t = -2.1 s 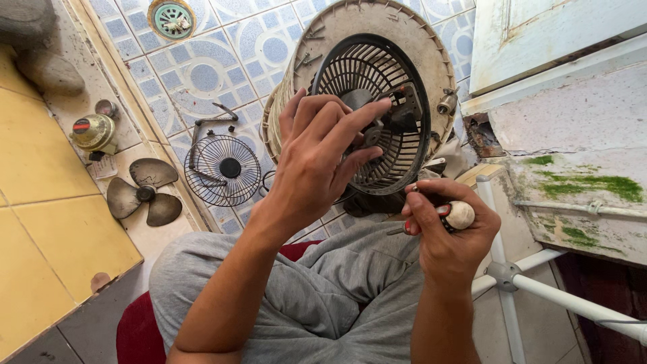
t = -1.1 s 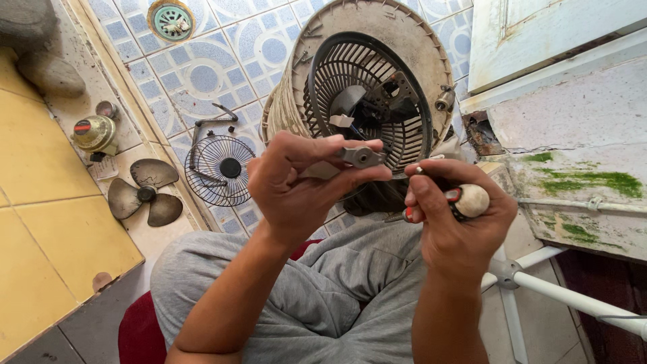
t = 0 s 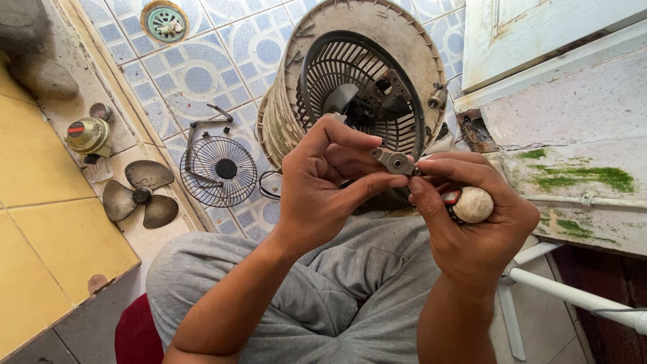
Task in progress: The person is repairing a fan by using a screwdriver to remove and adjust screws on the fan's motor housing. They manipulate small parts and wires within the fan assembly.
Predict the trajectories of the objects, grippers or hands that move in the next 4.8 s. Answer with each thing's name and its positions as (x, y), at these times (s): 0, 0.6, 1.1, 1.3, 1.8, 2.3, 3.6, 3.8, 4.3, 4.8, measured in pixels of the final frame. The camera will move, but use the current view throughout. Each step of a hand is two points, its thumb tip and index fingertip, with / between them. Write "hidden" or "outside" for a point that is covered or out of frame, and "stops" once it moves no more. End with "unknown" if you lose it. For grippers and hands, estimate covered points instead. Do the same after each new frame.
screwdriver with red-black handle and white cap: (457, 202) (476, 205) (469, 208) (466, 211) (464, 214) (461, 225) (456, 218) (458, 218) (465, 230) (477, 215)
small grey metal bearing bracket: (396, 162) (404, 168) (409, 173) (410, 176) (411, 173) (409, 174) (418, 189) (420, 186) (412, 188) (353, 145)
small silver screw: (417, 172) (432, 176) hidden hidden hidden (420, 195) hidden hidden (433, 185) hidden
left hand: (388, 172)/(373, 145) (399, 182)/(383, 152) (403, 188)/(390, 154) (404, 189)/(393, 155) (407, 188)/(391, 155) (396, 177)/(390, 155) (413, 183)/(384, 183) (411, 182)/(385, 184) (412, 182)/(380, 191) (346, 139)/(323, 155)
right hand: (416, 174)/(429, 165) (427, 182)/(452, 170) (415, 190)/(435, 181) (417, 198)/(431, 186) (427, 194)/(431, 185) (419, 200)/(434, 185) (442, 200)/(439, 191) (441, 194)/(442, 188) (442, 188)/(447, 180) (467, 177)/(461, 175)

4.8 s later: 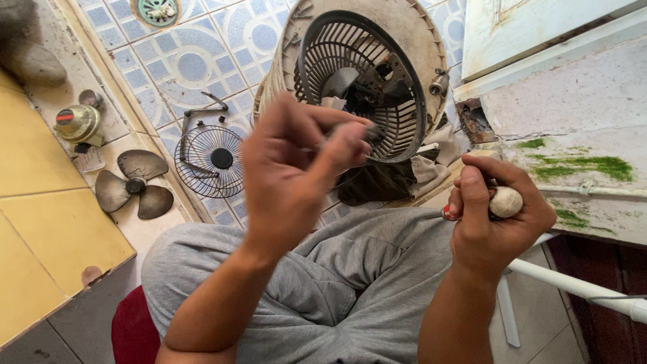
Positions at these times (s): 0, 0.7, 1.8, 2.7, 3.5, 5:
screwdriver with red-black handle and white cap: (479, 206) (459, 207) (413, 156) (410, 135) (420, 137) (435, 129)
small grey metal bearing bracket: (356, 132) (295, 110) (311, 132) (304, 137) hidden (322, 128)
black fan rear grille with motor: (362, 86) (362, 86) (356, 90) (348, 98) (353, 94) (351, 104)
left hand: (348, 127)/(324, 143) (293, 101)/(262, 129) (325, 121)/(300, 130) (328, 130)/(300, 142) (323, 119)/(292, 132) (349, 114)/(319, 121)
right hand: (470, 168)/(463, 165) (436, 172)/(436, 168) (372, 166)/(352, 134) (352, 152)/(357, 143) (362, 156)/(362, 140) (396, 130)/(398, 125)

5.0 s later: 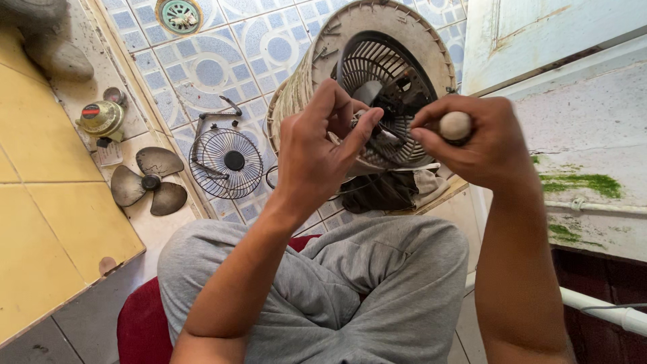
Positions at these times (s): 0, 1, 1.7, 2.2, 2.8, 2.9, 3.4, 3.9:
screwdriver with red-black handle and white cap: (451, 128) (469, 189) (466, 192) (468, 193) (471, 199) (470, 197) (471, 190) (468, 197)
small grey metal bearing bracket: (356, 121) (418, 160) (426, 157) (429, 160) (422, 161) (423, 162) (427, 162) (425, 155)
small silver screw: hidden (436, 154) (434, 154) (434, 157) (444, 167) (443, 167) (443, 157) (439, 159)
left hand: (381, 109)/(353, 115) (422, 164)/(422, 138) (427, 166)/(422, 137) (425, 170)/(422, 143) (425, 163)/(422, 138) (424, 161)/(423, 137) (430, 165)/(419, 141) (417, 159)/(413, 157)
right hand: (415, 129)/(417, 125) (445, 157)/(452, 155) (436, 157)/(445, 156) (439, 165)/(445, 162) (450, 168)/(455, 173) (440, 170)/(454, 173) (447, 169)/(452, 167) (443, 172)/(460, 165)

